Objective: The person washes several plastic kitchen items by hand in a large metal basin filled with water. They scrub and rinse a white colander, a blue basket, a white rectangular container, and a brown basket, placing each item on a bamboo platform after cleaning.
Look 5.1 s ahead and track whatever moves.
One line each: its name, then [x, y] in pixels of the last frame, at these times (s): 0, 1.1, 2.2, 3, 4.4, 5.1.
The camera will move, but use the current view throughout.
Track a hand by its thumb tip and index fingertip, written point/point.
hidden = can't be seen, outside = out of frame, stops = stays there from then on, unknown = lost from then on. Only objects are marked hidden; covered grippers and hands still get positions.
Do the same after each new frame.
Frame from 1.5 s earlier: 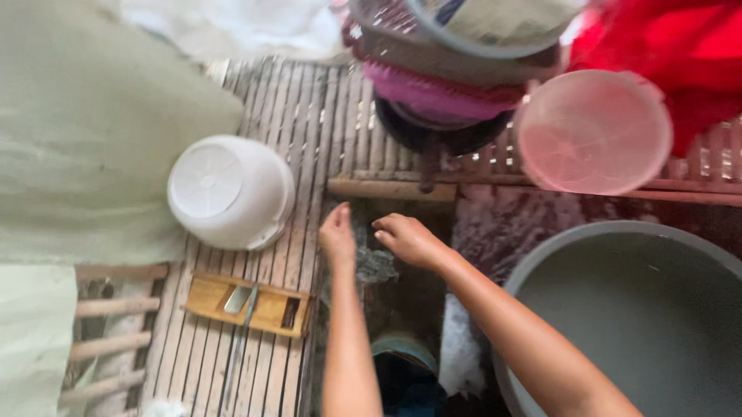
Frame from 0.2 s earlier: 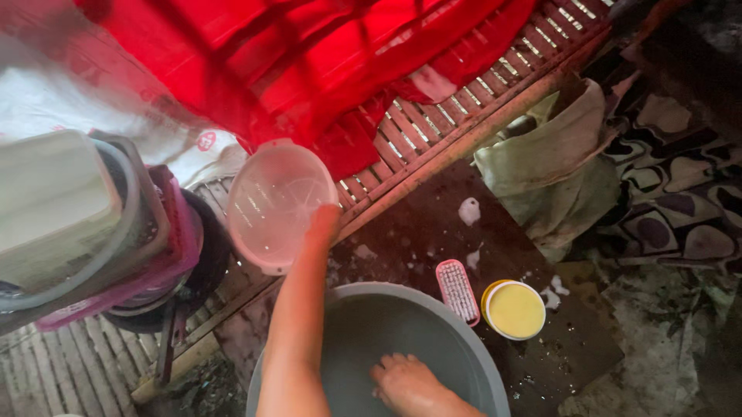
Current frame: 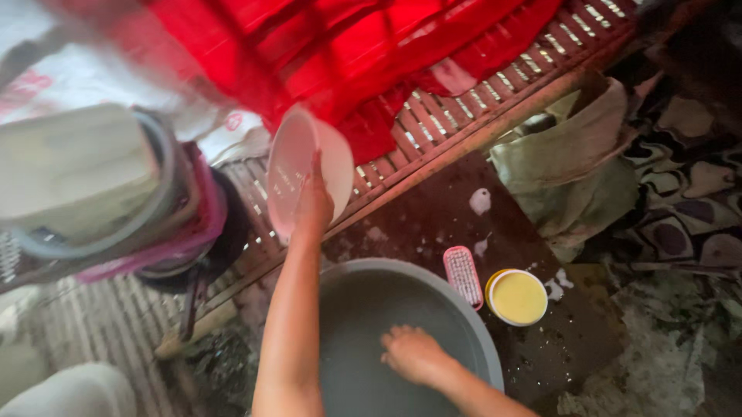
white plastic colander: [307, 174] [376, 334] [388, 327] [382, 353] [363, 376] [373, 373]
left hand: [318, 193]/[318, 161] [392, 403]/[388, 396] [365, 390]/[352, 384] [342, 416]/[327, 416] outside/[276, 410] outside
right hand: [385, 363]/[388, 348] [433, 353]/[439, 337] [395, 383]/[388, 356] [399, 388]/[395, 362] [400, 411]/[397, 392] [405, 381]/[397, 354]

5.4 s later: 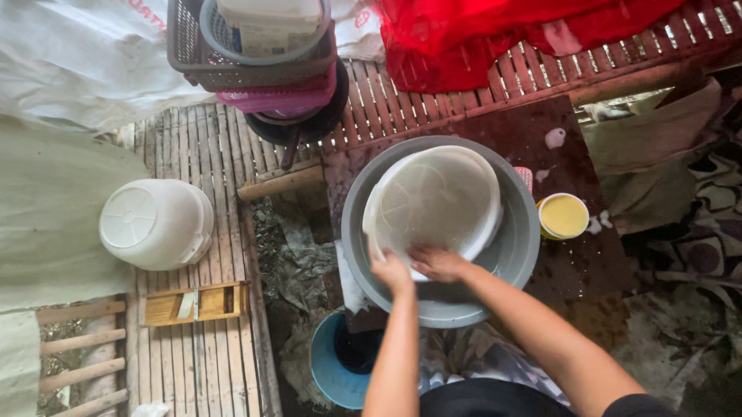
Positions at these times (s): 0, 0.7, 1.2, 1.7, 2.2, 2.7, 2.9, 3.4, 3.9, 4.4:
white plastic colander: [434, 211] [426, 226] [432, 221] [427, 225] [428, 229] [449, 223] [437, 224] [428, 212] [426, 194] [411, 232]
left hand: [388, 250]/[371, 236] [370, 236]/[368, 219] [421, 256]/[419, 248] [375, 237]/[365, 218] [373, 213]/[373, 203] [427, 259]/[420, 254] [387, 252]/[382, 237] [377, 227]/[363, 212] [344, 212]/[358, 209] [359, 208]/[361, 200]
right hand: [418, 271]/[415, 257] [461, 230]/[453, 208] [463, 212]/[458, 186] [489, 226]/[506, 201] [475, 232]/[487, 217] [475, 199]/[465, 170] [501, 209]/[500, 177] [466, 225]/[473, 217] [497, 199]/[487, 182] [483, 211]/[480, 212]

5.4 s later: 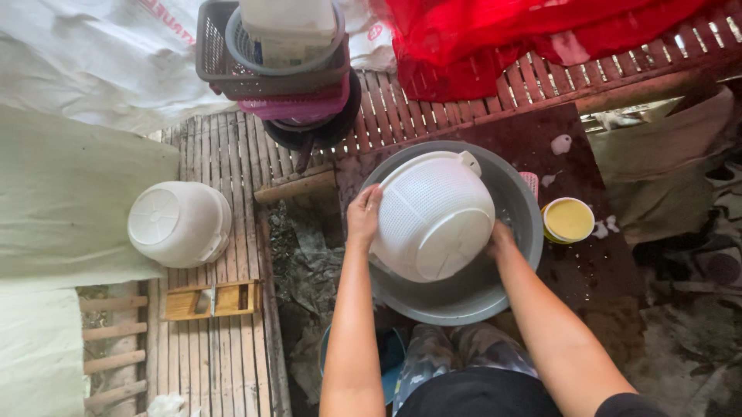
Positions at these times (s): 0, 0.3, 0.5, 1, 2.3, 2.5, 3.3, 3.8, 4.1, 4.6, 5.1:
white plastic colander: [431, 215] [431, 218] [435, 228] [434, 232] [439, 240] [446, 241] [443, 244] [437, 236] [423, 234] [424, 236] [433, 242]
left hand: [379, 191]/[380, 187] [362, 207]/[370, 204] [376, 195]/[380, 192] [391, 186]/[387, 202] [388, 196]/[393, 200] [394, 211]/[400, 197] [393, 208]/[397, 197] [374, 209]/[379, 194] [364, 205]/[365, 198] [374, 192]/[386, 185] [396, 185]/[401, 183]
right hand: [485, 210]/[474, 211] [481, 177]/[476, 168] [451, 179]/[453, 177] [487, 179]/[468, 180] [404, 222]/[402, 207] [425, 188]/[422, 183] [421, 192]/[419, 188] [482, 178]/[478, 176] [483, 196]/[471, 200] [393, 177]/[386, 185] [419, 184]/[409, 174]

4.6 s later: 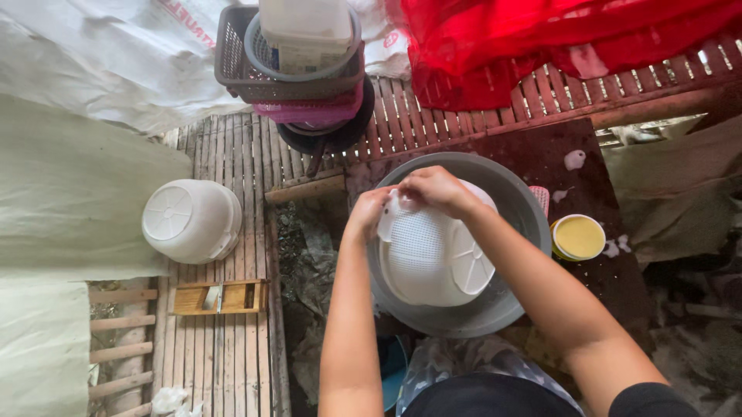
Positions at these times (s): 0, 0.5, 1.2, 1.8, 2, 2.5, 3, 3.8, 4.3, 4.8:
white plastic colander: [436, 243] [445, 249] [442, 230] [432, 225] [443, 231] [456, 247] [456, 251] [452, 252] [446, 247] [437, 234]
left hand: [389, 197]/[401, 190] [410, 190]/[416, 189] [372, 219]/[381, 219] [395, 189]/[397, 181] [411, 183]/[414, 177] [391, 229]/[398, 216] [397, 226]/[401, 211] [407, 208]/[405, 207] [395, 213]/[390, 218] [399, 197]/[399, 203]
right hand: [409, 183]/[401, 190] [434, 191]/[424, 181] [499, 190]/[493, 190] [480, 183]/[479, 172] [452, 183]/[466, 169] [482, 187]/[483, 186] [486, 193]/[488, 195] [489, 197]/[485, 201] [495, 208]/[481, 214] [451, 205]/[450, 181]

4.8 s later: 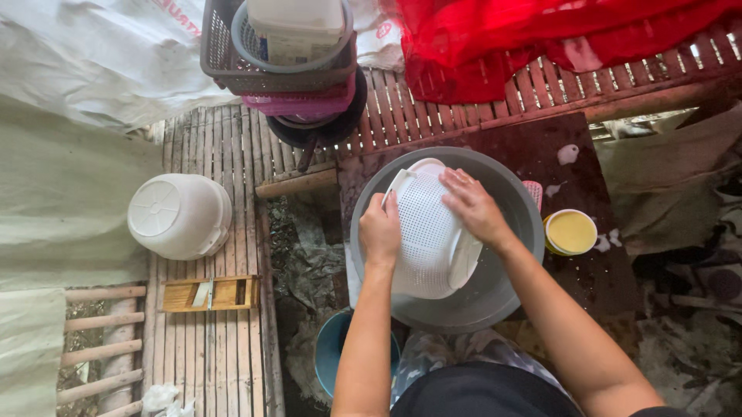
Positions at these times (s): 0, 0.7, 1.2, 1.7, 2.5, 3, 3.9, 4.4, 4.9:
white plastic colander: [430, 229] [418, 230] [416, 225] [418, 220] [416, 229] [437, 230] [438, 221] stops
left hand: [391, 192]/[391, 199] [367, 203]/[369, 208] [369, 198]/[370, 197] [370, 191]/[371, 193] [362, 196]/[363, 199] [450, 271]/[440, 266] [453, 266]/[456, 254] [446, 260]/[449, 246] [402, 264]/[403, 268]
right hand: [444, 200]/[443, 176] [476, 193]/[473, 189] [469, 177]/[458, 181] [449, 170]/[439, 164] [427, 189]/[424, 172] [495, 198]/[493, 197] [493, 220]/[496, 208] [474, 232]/[501, 226] [444, 261]/[450, 247]

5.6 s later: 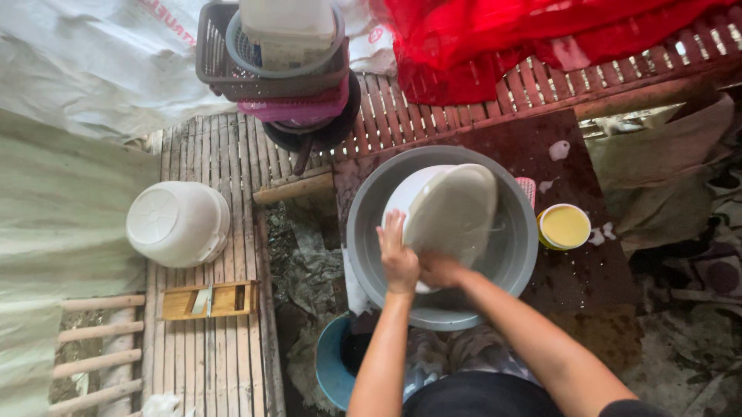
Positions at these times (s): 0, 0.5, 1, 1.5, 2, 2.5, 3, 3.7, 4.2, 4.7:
white plastic colander: [441, 226] [443, 218] [429, 229] [434, 235] [431, 229] [414, 216] [424, 193] [439, 210] [415, 175] [412, 180]
left hand: [402, 245]/[402, 212] [409, 244]/[380, 215] [375, 224]/[374, 195] [383, 257]/[377, 250] [403, 257]/[399, 258] [360, 244]/[382, 228] [382, 230]/[391, 220] [373, 237]/[381, 234] [357, 224]/[369, 214] [361, 232]/[371, 223]
right hand: [416, 275]/[413, 259] [449, 248]/[450, 230] [450, 253]/[446, 238] [445, 266]/[442, 239] [434, 287]/[432, 270] [428, 290]/[401, 271] [465, 251]/[455, 232] [510, 203]/[491, 204] [474, 222]/[454, 214] [448, 222]/[467, 199]

